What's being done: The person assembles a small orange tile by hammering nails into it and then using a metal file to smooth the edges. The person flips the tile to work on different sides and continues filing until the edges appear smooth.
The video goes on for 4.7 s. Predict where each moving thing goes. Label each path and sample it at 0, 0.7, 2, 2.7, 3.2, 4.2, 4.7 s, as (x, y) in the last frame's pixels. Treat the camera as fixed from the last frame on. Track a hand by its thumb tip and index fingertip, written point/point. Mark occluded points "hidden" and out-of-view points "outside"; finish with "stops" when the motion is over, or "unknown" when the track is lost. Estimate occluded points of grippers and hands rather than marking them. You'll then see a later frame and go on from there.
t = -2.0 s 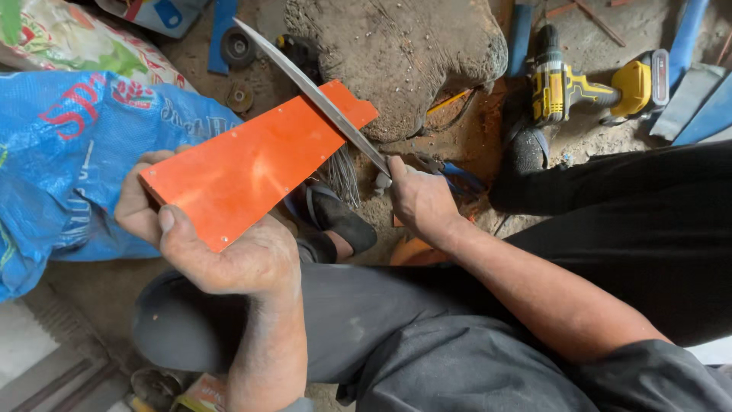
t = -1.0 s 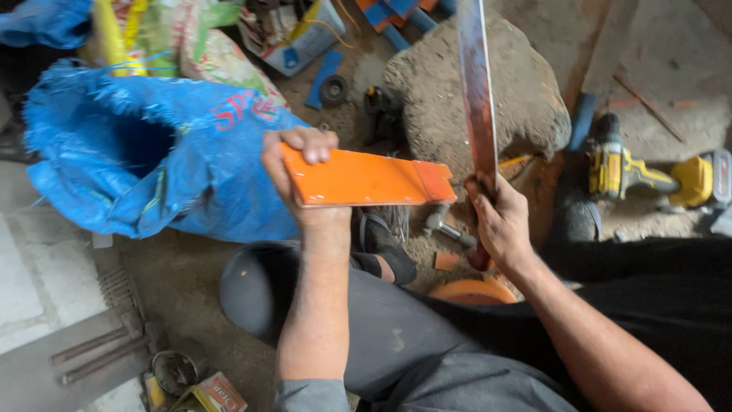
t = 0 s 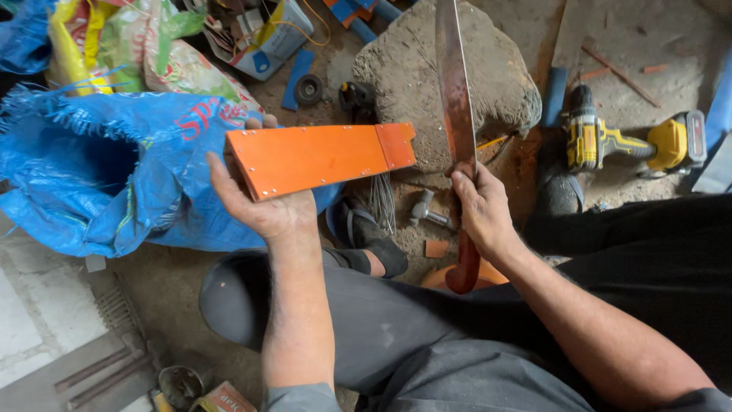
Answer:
orange riveted plastic sheath: (320, 157) (319, 145) (324, 124) (331, 126) (328, 125) (323, 131) (321, 130)
large knife with red-orange handle: (461, 132) (410, 129) (402, 149) stops
left hand: (205, 158)/(236, 130) (233, 169)/(252, 123) (283, 111)/(256, 110) (288, 112)/(259, 112) (286, 112)/(260, 111) (286, 116)/(262, 116) (289, 118)/(259, 112)
right hand: (456, 175)/(451, 179) (428, 182)/(429, 178) (428, 187)/(427, 176) (428, 182)/(431, 178) stops

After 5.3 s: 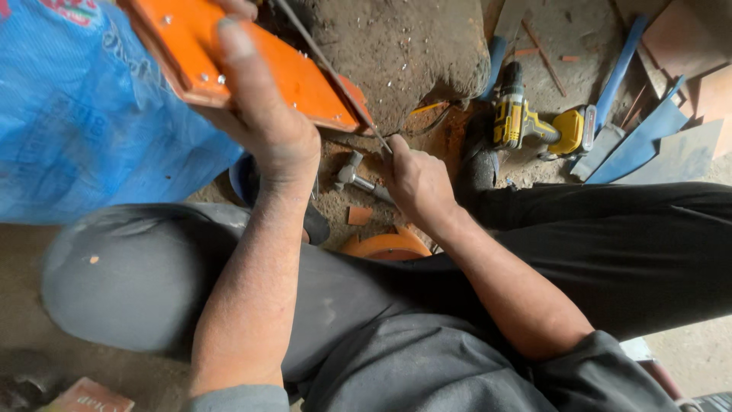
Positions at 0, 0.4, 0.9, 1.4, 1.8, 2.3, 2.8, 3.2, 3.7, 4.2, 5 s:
orange riveted plastic sheath: (272, 69) (275, 74) (277, 68) (283, 44) (284, 43) (289, 50) (294, 44) (295, 44) (286, 51) (279, 50) (281, 46)
large knife with red-orange handle: (360, 111) (364, 109) (377, 104) (375, 103) (376, 105) (382, 114) (373, 109) (375, 104) (364, 104) (373, 99) (380, 100)
left hand: (236, 44)/outside (246, 51)/(159, 5) (240, 34)/outside outside outside (192, 4)/outside outside outside outside (210, 11)/(203, 1) (207, 16)/outside
right hand: (380, 155)/(392, 152) (385, 150)/(395, 150) (391, 149)/(399, 151) (398, 150)/(403, 145) (398, 149)/(405, 152) (400, 151)/(405, 152) (394, 146)/(404, 151) (393, 145)/(403, 149) (387, 142)/(398, 150) (393, 136)/(401, 143) (390, 148)/(399, 154)

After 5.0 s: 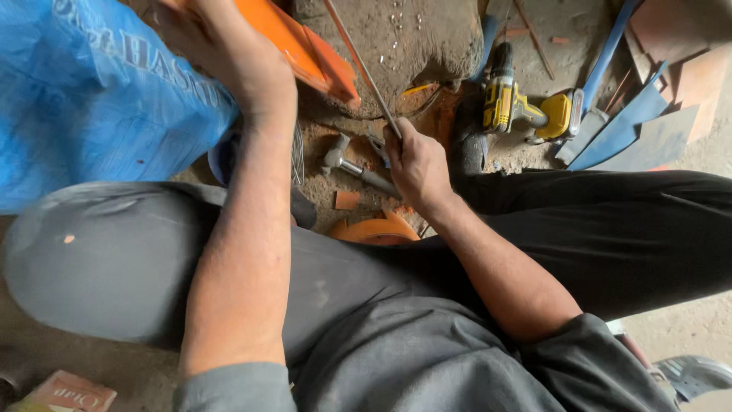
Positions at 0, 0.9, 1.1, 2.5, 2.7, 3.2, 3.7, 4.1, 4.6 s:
orange riveted plastic sheath: (274, 32) (233, 64) (235, 70) (233, 78) (237, 74) (226, 42) (273, 48) (315, 98) (389, 134)
large knife with red-orange handle: (375, 92) (366, 91) (365, 93) (361, 91) (368, 87) (403, 103) (436, 94) (407, 119) (449, 180)
left hand: outside (273, 70)/(243, 33) (284, 84)/(261, 49) (279, 90)/(256, 55) (289, 89)/(265, 54) (248, 46)/(204, 26) outside (236, 18)/(292, 21) (339, 100)/(330, 56)
right hand: (385, 141)/(394, 147) (385, 137)/(390, 140) (379, 138)/(386, 140) (381, 139)/(388, 139) (384, 138)/(391, 138) (394, 133)/(393, 146) (420, 127)/(411, 133) (390, 166)/(389, 153) (419, 175)/(411, 160)

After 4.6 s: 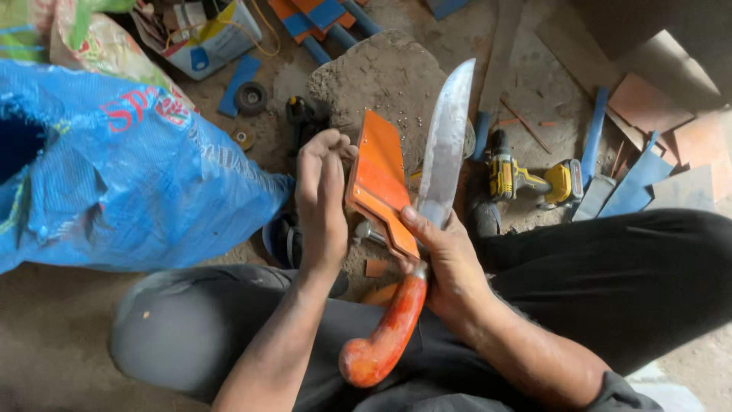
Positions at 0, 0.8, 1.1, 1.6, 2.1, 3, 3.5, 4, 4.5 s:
orange riveted plastic sheath: (381, 177) (384, 167) (391, 166) (402, 187) (403, 186) (404, 194) (407, 192) (410, 190) (413, 192)
large knife with red-orange handle: (432, 208) (435, 187) (446, 165) (392, 175) (389, 183) (425, 178) (431, 182) (414, 178) (394, 178)
left hand: (339, 155)/(340, 132) (414, 225)/(336, 149) (402, 226)/(346, 150) (416, 251)/(406, 215) (410, 240)/(398, 219) (416, 248)/(408, 227) (420, 246)/(412, 226) stops
right hand: (405, 204)/(404, 197) (415, 194)/(408, 190) (446, 224)/(429, 208) (443, 270)/(445, 246) (436, 270)/(437, 239) (456, 276)/(458, 253) (455, 271)/(457, 256) (451, 264)/(454, 245) (446, 268)/(449, 248)

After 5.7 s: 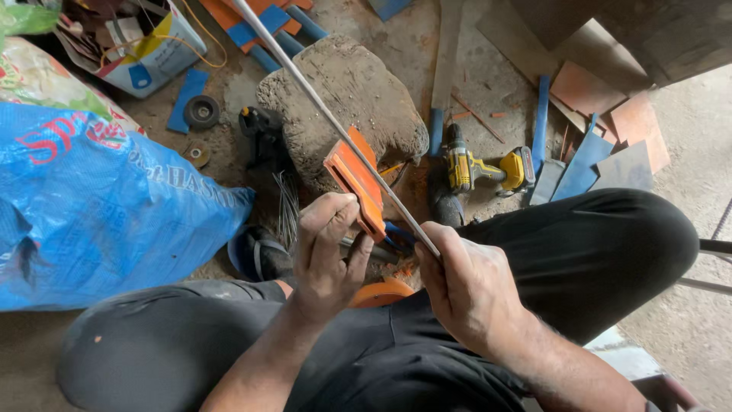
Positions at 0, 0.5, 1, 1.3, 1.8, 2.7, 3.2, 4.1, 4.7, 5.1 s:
orange riveted plastic sheath: (356, 175) (316, 166) (305, 152) (306, 150) (303, 154) (300, 156) (289, 159) (297, 155) (291, 150) (296, 164)
large knife with red-orange handle: (372, 172) (344, 178) (308, 171) (322, 161) (317, 163) (321, 165) (335, 165) (309, 160) (327, 156) (323, 176)
left hand: (371, 230)/(356, 206) (327, 199)/(289, 177) (317, 201)/(278, 175) (322, 200)/(285, 169) (326, 199)/(291, 169) (324, 195)/(287, 169) (315, 189)/(272, 163) (310, 205)/(268, 176) (303, 205)/(258, 174) (318, 196)/(266, 173)
right hand: (422, 254)/(423, 235) (401, 254)/(399, 234) (371, 248)/(370, 231) (371, 238)/(372, 224) (364, 225)/(364, 213) (369, 228)/(367, 214) (372, 221)/(377, 212) (360, 219)/(362, 206) (364, 214)/(370, 208) (366, 226)/(370, 217)

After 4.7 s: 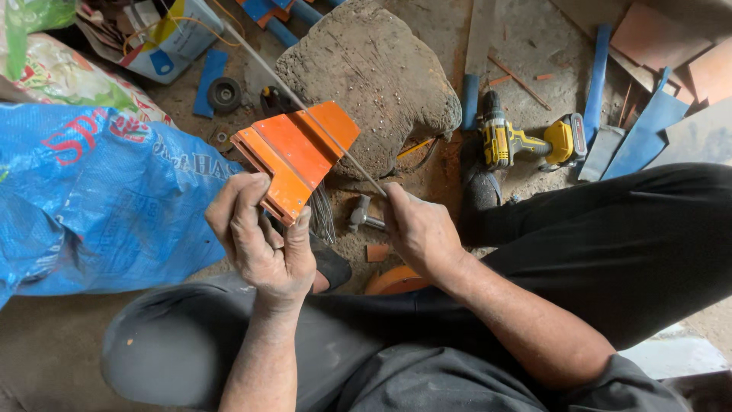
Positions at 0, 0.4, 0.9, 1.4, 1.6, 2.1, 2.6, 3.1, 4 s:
orange riveted plastic sheath: (295, 152) (299, 169) (332, 184) (334, 193) (338, 195) (338, 193) (338, 194) (337, 193) (292, 168)
large knife with red-orange handle: (341, 147) (337, 169) (350, 142) (345, 155) (340, 171) (338, 168) (341, 165) (339, 157) (348, 156)
left hand: (310, 210)/(261, 179) (323, 203)/(267, 181) (373, 222)/(289, 169) (372, 241)/(292, 194) (376, 241)/(300, 199) (379, 238)/(302, 196) (377, 235)/(302, 196) (378, 234)/(305, 195) (324, 201)/(230, 162)
right hand: (381, 208)/(388, 201) (383, 220)/(387, 211) (394, 214)/(394, 197) (388, 221)/(395, 214) (390, 231)/(391, 215) (390, 235)/(391, 216) (390, 223)/(390, 206) (388, 221)/(390, 203) (386, 205)/(393, 201)

